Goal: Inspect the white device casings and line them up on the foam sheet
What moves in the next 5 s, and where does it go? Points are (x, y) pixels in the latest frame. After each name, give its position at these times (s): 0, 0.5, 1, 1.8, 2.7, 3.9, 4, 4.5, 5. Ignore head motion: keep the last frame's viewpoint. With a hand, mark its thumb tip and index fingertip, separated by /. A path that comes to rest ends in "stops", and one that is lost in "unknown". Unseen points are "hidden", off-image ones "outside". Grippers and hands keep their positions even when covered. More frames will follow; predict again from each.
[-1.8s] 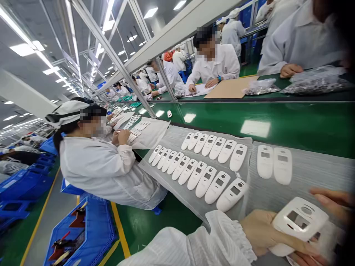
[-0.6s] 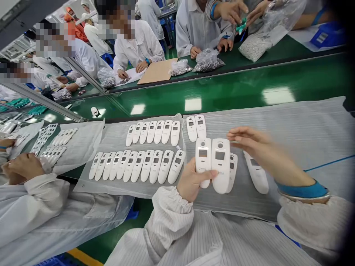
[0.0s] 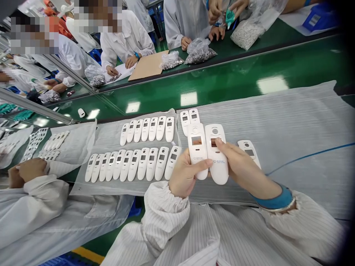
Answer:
white device casing: (197, 151) (187, 143) (207, 143) (211, 128) (206, 121) stops
white device casing: (217, 154) (207, 146) (226, 146) (225, 126) (216, 121) (219, 119) stops
white device casing: (221, 168) (221, 168) (221, 168) (221, 168) (221, 168) (211, 157) (210, 158) (221, 171) (218, 154)
white device casing: (250, 155) (250, 155) (250, 155) (250, 155) (250, 155) (231, 160) (230, 161) (241, 189) (243, 161)
left hand: (214, 157)/(209, 147) (207, 151)/(201, 142) (221, 180)/(221, 156) (208, 166)/(206, 154) (208, 175)/(207, 158) (214, 150)/(218, 144) (221, 160)/(222, 144) (239, 188)/(236, 174) (236, 178)/(232, 160)
right hand: (214, 138)/(202, 141) (208, 169)/(199, 145) (211, 135)/(207, 135) (210, 122)/(210, 123) (214, 114)/(219, 118) (231, 146)/(226, 145) (230, 146)/(227, 146) (207, 152)/(207, 147) (232, 147)/(220, 147)

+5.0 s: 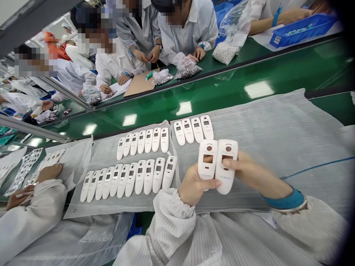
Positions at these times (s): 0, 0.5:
white device casing: (207, 162) (220, 140)
white device casing: (226, 166) (237, 140)
left hand: (226, 183)/(222, 166) (220, 185)/(220, 179)
right hand: (219, 154)/(210, 154) (222, 130)/(220, 132)

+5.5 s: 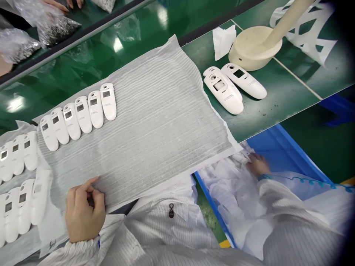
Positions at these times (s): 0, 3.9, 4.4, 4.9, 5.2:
white device casing: hidden (102, 168) (108, 164) (116, 153) (35, 194)
white device casing: hidden hidden (37, 184) (47, 197) (22, 201)
white device casing: hidden (47, 190) (41, 182) (39, 179) (39, 179)
left hand: (98, 189)/(98, 177) (59, 195)/(61, 172) (53, 188)/(57, 169) (50, 192)/(41, 176) outside/(29, 174)
right hand: (246, 161)/(247, 157) (91, 148)/(103, 140) (96, 170)/(111, 165) (99, 154)/(112, 160) (2, 201)/(26, 199)

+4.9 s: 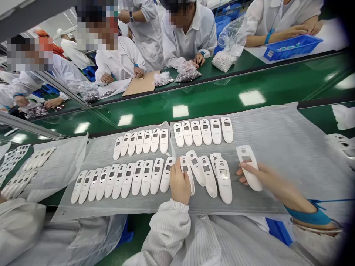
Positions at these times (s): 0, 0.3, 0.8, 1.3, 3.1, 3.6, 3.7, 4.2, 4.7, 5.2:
white device casing: (249, 167) (220, 173) (196, 169) (197, 170) hidden hidden (238, 129) stops
white device casing: (224, 181) (224, 181) (224, 181) (230, 182) hidden hidden hidden (254, 126) stops
white device casing: (216, 162) (216, 162) (216, 162) (216, 162) (216, 162) (216, 162) (216, 162) (223, 170) (256, 163) (235, 164)
white device casing: (208, 176) (208, 176) (208, 176) (208, 176) (208, 176) (208, 176) (208, 176) (206, 163) (216, 166) (217, 166)
left hand: (185, 171)/(180, 158) (213, 170)/(212, 159) (189, 150)/(204, 151) (194, 152)/(210, 153) unknown
right hand: (238, 163)/(239, 171) (221, 171)/(211, 174) (219, 178)/(228, 167) (232, 163)/(233, 170) unknown

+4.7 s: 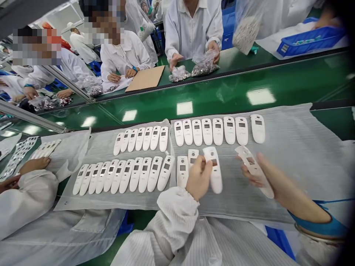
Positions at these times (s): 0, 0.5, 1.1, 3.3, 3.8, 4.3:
white device casing: (255, 171) (231, 172) (235, 172) (295, 124) hidden hidden
white device casing: (213, 169) (212, 170) (213, 170) (272, 126) (271, 127) (270, 129)
left hand: (212, 161)/(211, 165) (210, 158)/(208, 160) (226, 186)/(220, 157) (208, 172)/(208, 169) (213, 172)/(210, 172) (212, 174)/(210, 174)
right hand: (249, 155)/(242, 161) (230, 161)/(223, 153) (233, 160)/(228, 154) (272, 116)/(271, 119) unknown

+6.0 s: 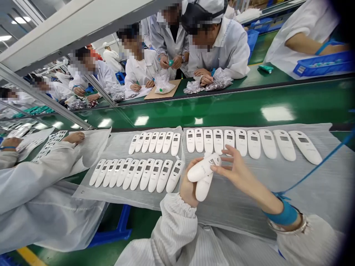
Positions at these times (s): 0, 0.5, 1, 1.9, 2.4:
white device casing: (204, 187) (204, 175) (210, 181) (200, 175) (205, 177)
white device casing: (204, 168) (229, 175) (227, 183) (214, 174) (224, 174)
left hand: (200, 162)/(203, 160) (199, 164)/(199, 160) (216, 173)/(214, 161) (211, 169)/(203, 162) (221, 180)/(212, 165)
right hand: (212, 165)/(220, 151) (230, 162)/(228, 166) (222, 166)/(221, 167) (220, 190)/(220, 178) (219, 191)/(216, 186)

